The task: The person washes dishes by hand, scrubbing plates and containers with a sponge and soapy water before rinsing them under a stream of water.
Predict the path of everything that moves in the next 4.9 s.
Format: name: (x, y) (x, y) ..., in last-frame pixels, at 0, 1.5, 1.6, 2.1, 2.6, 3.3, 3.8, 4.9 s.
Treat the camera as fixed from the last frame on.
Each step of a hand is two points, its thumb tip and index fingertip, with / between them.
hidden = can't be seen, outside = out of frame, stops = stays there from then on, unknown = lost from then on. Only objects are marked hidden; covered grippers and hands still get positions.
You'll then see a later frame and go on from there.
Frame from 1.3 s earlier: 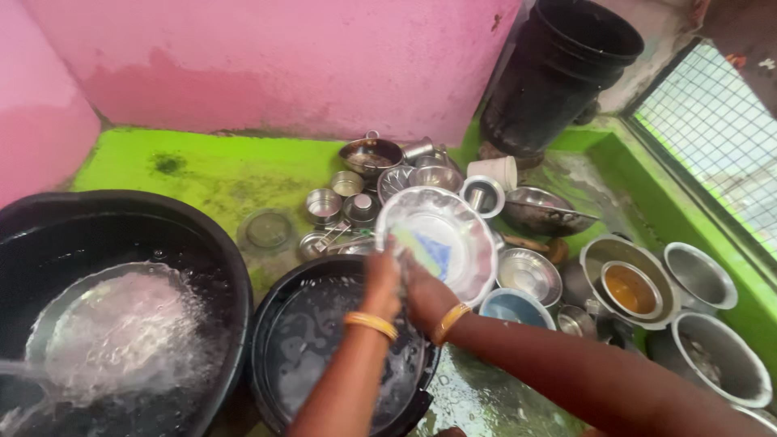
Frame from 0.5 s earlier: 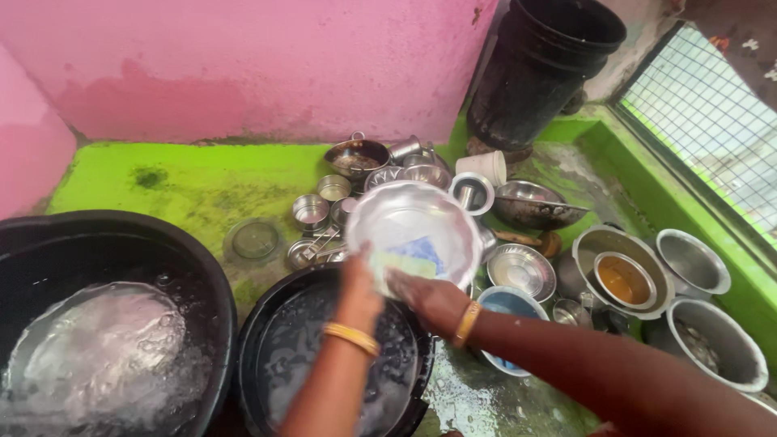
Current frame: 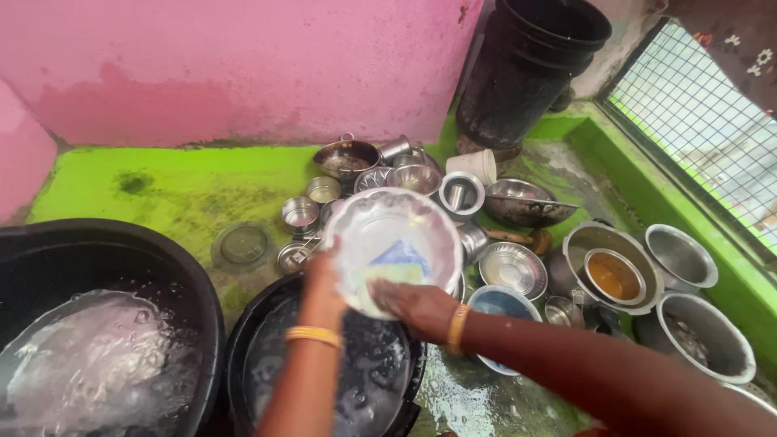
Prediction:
scalloped steel plate: (393, 250) (420, 236) (395, 255) (425, 238) (404, 240) (406, 237) (430, 256) (490, 235)
green and blue scrubbing pad: (396, 268) (413, 250) (414, 269) (422, 246) (417, 253) (410, 245) (418, 254) (495, 182)
left hand: (347, 241)/(360, 241) (380, 247)/(381, 239) (355, 242)/(356, 235) (378, 238)/(379, 241) (364, 244)/(370, 241) (362, 241)/(366, 236) (377, 246)/(386, 237) (476, 203)/(474, 206)
right hand: (402, 307)/(370, 289) (411, 293)/(390, 267) (420, 304)/(391, 286) (412, 294)/(388, 272) (421, 298)/(396, 277) (415, 294)/(388, 276) (406, 333)/(386, 286) (489, 181)/(505, 173)

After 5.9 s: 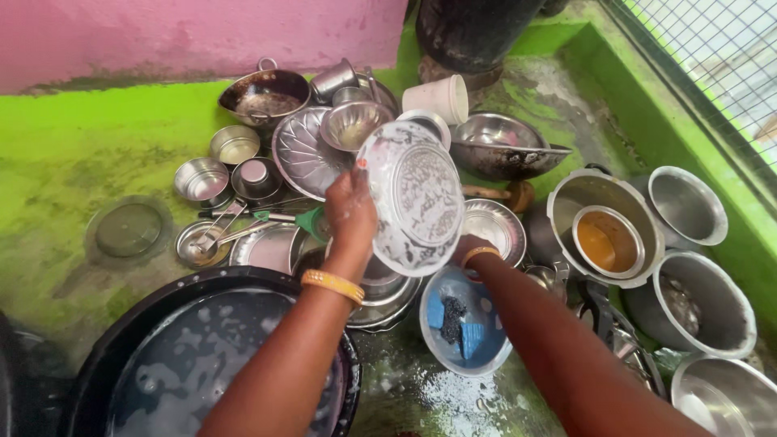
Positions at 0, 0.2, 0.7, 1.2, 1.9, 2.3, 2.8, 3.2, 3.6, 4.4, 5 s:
scalloped steel plate: (410, 198) (409, 204) (323, 239) (257, 379) (225, 409) (224, 394) (230, 408) outside hidden hidden hidden
small round steel plate: (493, 229) (490, 231) (455, 223) (385, 208) (293, 258) (288, 250) (288, 272) (257, 221) (245, 217) (208, 265) (236, 251)
green and blue scrubbing pad: hidden hidden hidden (416, 191) (326, 244) (322, 234) (312, 260) (287, 205) (283, 198) (231, 231) (259, 219)
left hand: (362, 164)/(374, 174) (362, 174)/(377, 182) (296, 160)/(282, 187) (291, 355)/(291, 348) (301, 383)/(308, 372) (279, 402)/(269, 387) (266, 416)/(283, 359) (23, 353)/(24, 327) outside outside outside
right hand: (448, 253)/(456, 250) (454, 269)/(458, 268) (477, 228)/(487, 230) (426, 180)/(418, 168) (324, 236)/(318, 204) (328, 231)/(328, 201) (314, 254)/(306, 216) (296, 196)/(292, 180) (288, 186)/(279, 165) (229, 220)/(235, 203) (261, 210)/(256, 193)

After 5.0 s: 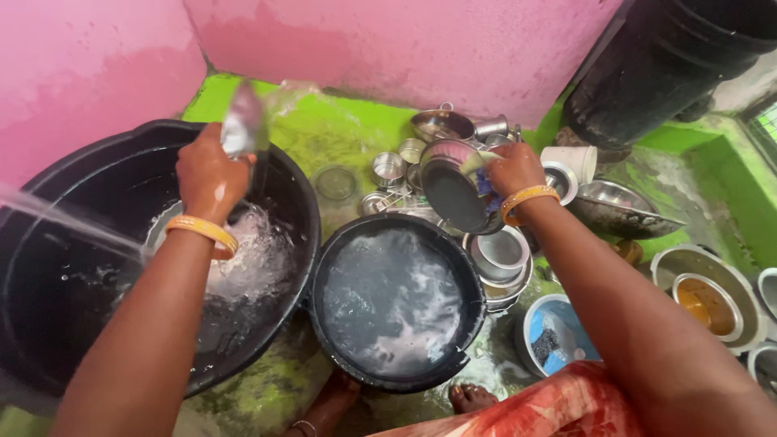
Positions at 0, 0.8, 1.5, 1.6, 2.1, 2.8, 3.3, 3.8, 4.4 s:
scalloped steel plate: (245, 136) hidden hidden hidden hidden (328, 237) stops
small round steel plate: (460, 187) (495, 219) (526, 185) (520, 192) (504, 213) (549, 196) (552, 175) (545, 183) (549, 178)
green and blue scrubbing pad: (483, 171) (506, 209) (527, 285) (522, 291) (580, 299) (522, 180) (519, 152) (511, 158) (517, 171)
left hand: (249, 157)/(227, 137) (476, 219)/(481, 174) (523, 189)/(500, 183) (518, 197)/(496, 195) (481, 186)/(480, 188) (486, 171)/(514, 170) (489, 154)/(518, 152) (466, 153)/(499, 143) (464, 142)/(511, 141)
right hand: (491, 164)/(485, 158) (516, 206)/(507, 198) (513, 302)/(519, 274) (522, 307)/(524, 286) (582, 274)/(571, 280) (509, 214)/(511, 180) (501, 189)/(501, 153) (505, 196)/(495, 166) (503, 206)/(499, 162)

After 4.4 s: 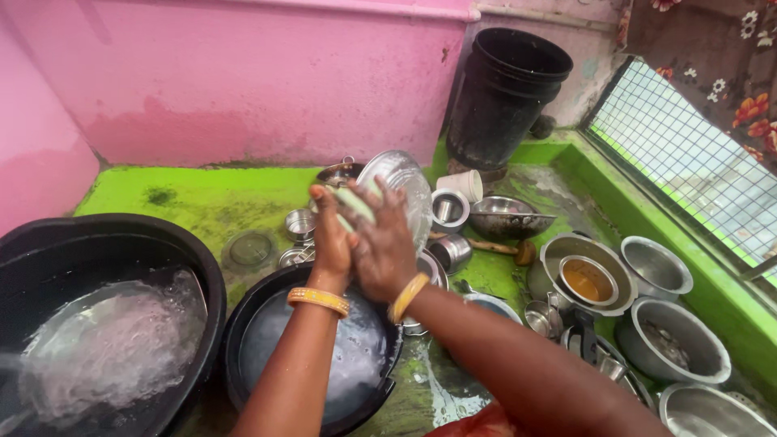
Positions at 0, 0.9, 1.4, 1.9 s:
small round steel plate: (393, 204) (383, 208) (386, 221) (382, 222)
green and blue scrubbing pad: (354, 204) (404, 159) (404, 161) (398, 162)
left hand: (313, 190)/(359, 181) (358, 195)/(378, 212) (352, 198)/(369, 225) (347, 202)/(363, 223)
right hand: (349, 234)/(341, 200) (395, 180)/(390, 153) stops

